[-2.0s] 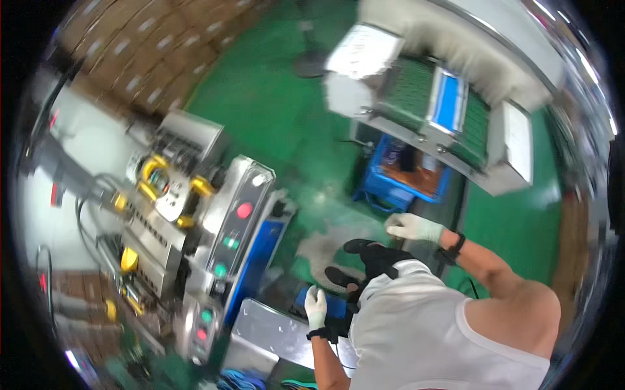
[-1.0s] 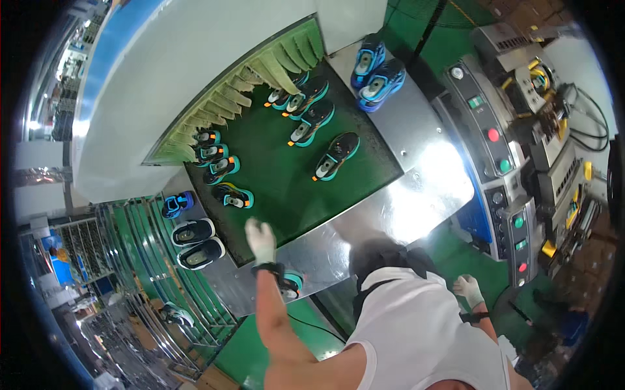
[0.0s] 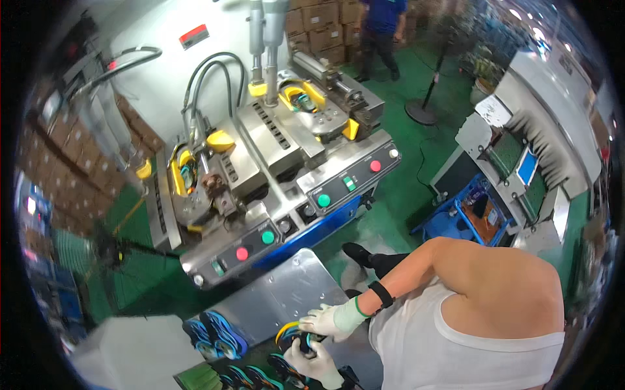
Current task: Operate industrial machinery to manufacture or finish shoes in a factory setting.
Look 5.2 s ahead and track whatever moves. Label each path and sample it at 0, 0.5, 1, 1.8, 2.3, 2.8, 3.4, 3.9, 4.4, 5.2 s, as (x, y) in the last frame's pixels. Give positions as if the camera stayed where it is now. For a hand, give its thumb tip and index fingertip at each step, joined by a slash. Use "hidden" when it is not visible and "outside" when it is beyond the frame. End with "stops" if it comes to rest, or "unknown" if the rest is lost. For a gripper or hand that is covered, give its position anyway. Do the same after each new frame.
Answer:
black and teal sneaker: (298, 338) (347, 192) (390, 171) (296, 121) hidden hidden hidden hidden hidden hidden
black and teal sneaker: (304, 100) (304, 100) (302, 116) (309, 285) (305, 296) (306, 291) stops
left hand: (312, 345)/(298, 341) (312, 137)/(311, 120) (297, 112)/(301, 108) (308, 297)/(300, 287) (316, 289)/(302, 287) outside outside outside outside outside
right hand: (332, 339)/(306, 329) (368, 174)/(358, 171) (400, 147)/(393, 142) (295, 127)/(299, 119) (305, 161)/(295, 133) (311, 242)/(286, 233) (328, 285)/(309, 279) (342, 277)/(332, 268) (359, 296)/(352, 282) (332, 357)/(322, 346)

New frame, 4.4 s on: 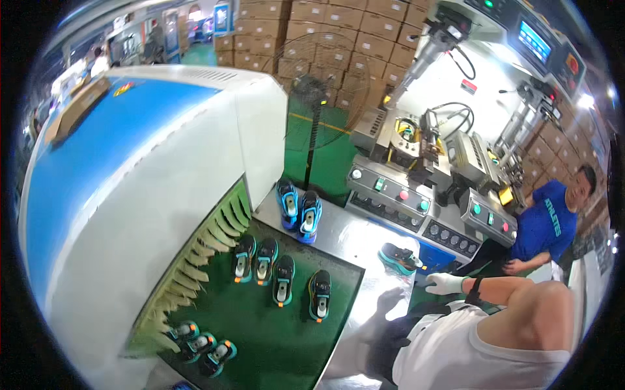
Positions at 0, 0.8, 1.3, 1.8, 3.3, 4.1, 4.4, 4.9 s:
pair of white and navy sneakers: outside (295, 366) (393, 302) (395, 300) (404, 295) stops
left hand: outside (281, 389)/(277, 389) (387, 298)/(381, 302) (394, 307)/(385, 304) (402, 292)/(390, 280) (371, 315)/(363, 307) (375, 330)/(367, 323) (309, 372)/(296, 370)
right hand: (426, 291)/(426, 282) (386, 299)/(377, 290) (413, 284)/(402, 285) (434, 299)/(428, 297) (407, 332)/(399, 321) (438, 325)/(430, 317) (436, 331)/(428, 322) (433, 333)/(422, 326)

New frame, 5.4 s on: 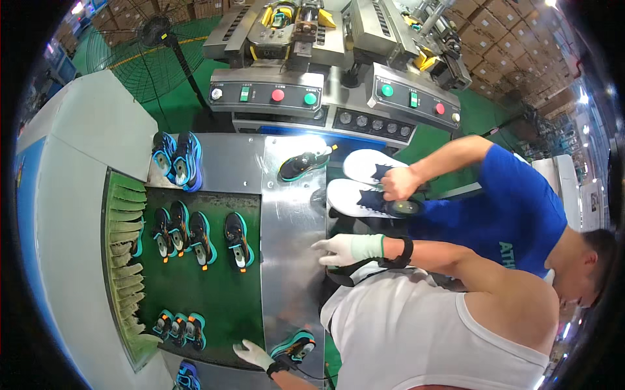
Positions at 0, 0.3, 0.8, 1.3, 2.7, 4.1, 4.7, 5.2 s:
black and teal sneaker: (305, 164) (305, 164) (299, 161) (241, 158) (239, 166) stops
black and blue sneaker: (187, 375) (187, 375) (187, 375) (187, 375) (187, 375) (252, 335) (271, 342) (255, 375)
left hand: (242, 342)/(233, 344) (259, 322)/(246, 321) (298, 298)/(287, 304) (319, 298)/(312, 308) (255, 348)/(255, 351) (278, 361)/(261, 363) (258, 385)/(257, 374) (270, 387)/outside
right hand: (324, 260)/(316, 247) (318, 190)/(311, 173) (312, 159)/(303, 149) (249, 165)/(250, 151) (290, 210)/(288, 210) (241, 337)/(250, 342) (250, 360)/(264, 361) (240, 387)/(250, 387)

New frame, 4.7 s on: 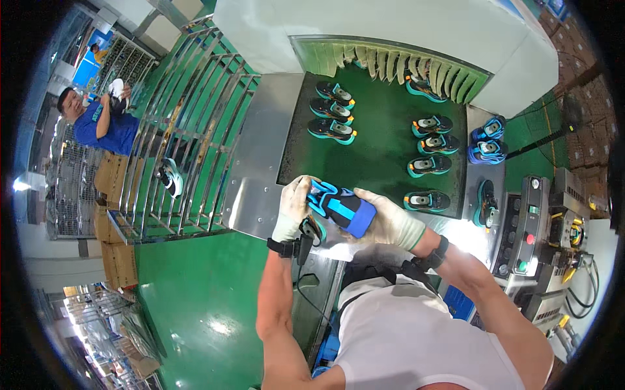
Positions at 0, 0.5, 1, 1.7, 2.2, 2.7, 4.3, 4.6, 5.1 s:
black and blue sneaker: (340, 207) (290, 175) (195, 150) (187, 152) (153, 101) stops
black and blue sneaker: (487, 152) (487, 152) (487, 152) (487, 152) (487, 152) (487, 152) (495, 156) (470, 148) (282, 129)
black and blue sneaker: (487, 131) (487, 131) (487, 131) (487, 131) (487, 131) (487, 131) (487, 126) (398, 137) (252, 166)
left hand: (311, 182)/(318, 184) (298, 193)/(281, 179) (203, 160)/(191, 161) (202, 159)/(192, 162) (206, 167)/(189, 169) (321, 203)/(310, 185) (482, 132)/(473, 122) (401, 155)/(390, 156) (256, 171)/(252, 178)
right hand: (357, 189)/(342, 200) (305, 160)/(294, 169) (378, 173)/(382, 178) (422, 210)/(422, 215) (431, 229)/(430, 233) (472, 186)/(474, 184) (489, 166)/(487, 168) (481, 167)/(474, 166) (291, 141)/(293, 137)

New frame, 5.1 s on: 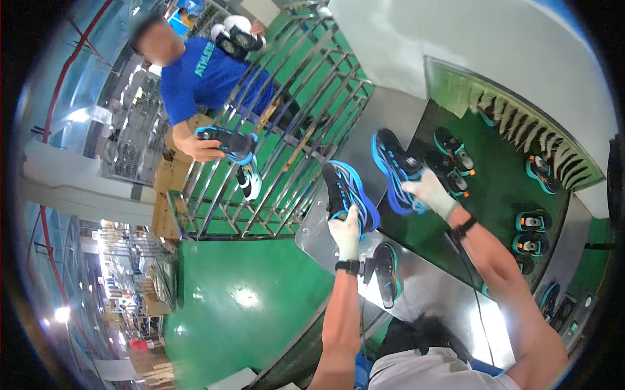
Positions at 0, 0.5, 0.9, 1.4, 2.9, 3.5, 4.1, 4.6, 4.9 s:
black and blue sneaker: (227, 144) (227, 144) (227, 144) (342, 217) (357, 213) (375, 224) stops
black and blue sneaker: (398, 171) (375, 164) stops
black and blue sneaker: (350, 198) (355, 182) stops
black and teal sneaker: (446, 174) (446, 174) (446, 174) (446, 174) (446, 174) (451, 221) hidden hidden hidden
left hand: (353, 205)/(345, 207) (369, 189)/(355, 192) (340, 253)/(318, 247) (335, 214)/(317, 207) (368, 228)/(361, 209) (445, 207)/(441, 203) unknown
right hand: (404, 188)/(407, 181) (375, 180)/(390, 161) (438, 229)/(446, 206) (427, 263)/(435, 243) (471, 329)/(481, 316) (474, 386)/(480, 381) outside unknown

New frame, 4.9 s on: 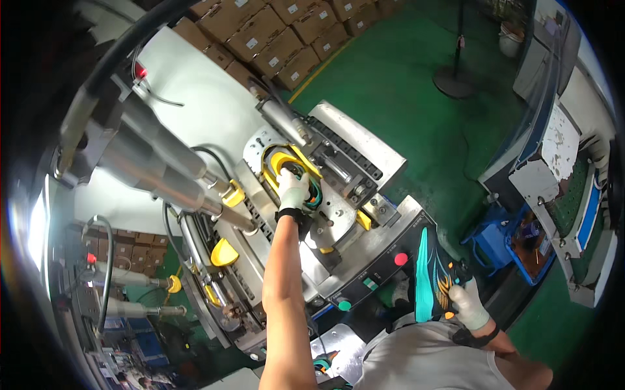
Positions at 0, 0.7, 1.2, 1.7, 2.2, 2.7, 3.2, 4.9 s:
black and teal sneaker: (304, 187) (328, 318) (330, 335) (339, 343) stops
black and teal sneaker: (436, 276) (296, 189) (308, 145) (286, 163) (286, 163) (286, 163) (286, 163) hidden
black and teal sneaker: outside outside outside outside outside outside (295, 338) (227, 249)
black and teal sneaker: (210, 283) (210, 283) (210, 283) (210, 283) (210, 283) (210, 283) (210, 283) (337, 355)
left hand: (306, 176)/(285, 172) (324, 332)/(309, 317) (345, 333)/(328, 339) (352, 380)/(341, 382) outside outside (230, 319)/(218, 308) (349, 352)/(338, 358)
right hand: (451, 292)/(441, 261) (295, 180)/(300, 178) (300, 149)/(308, 146) (360, 290)/(326, 282) (359, 335)/(345, 318) (335, 370)/(340, 362) (302, 341)/(290, 330) (212, 263)/(215, 263)

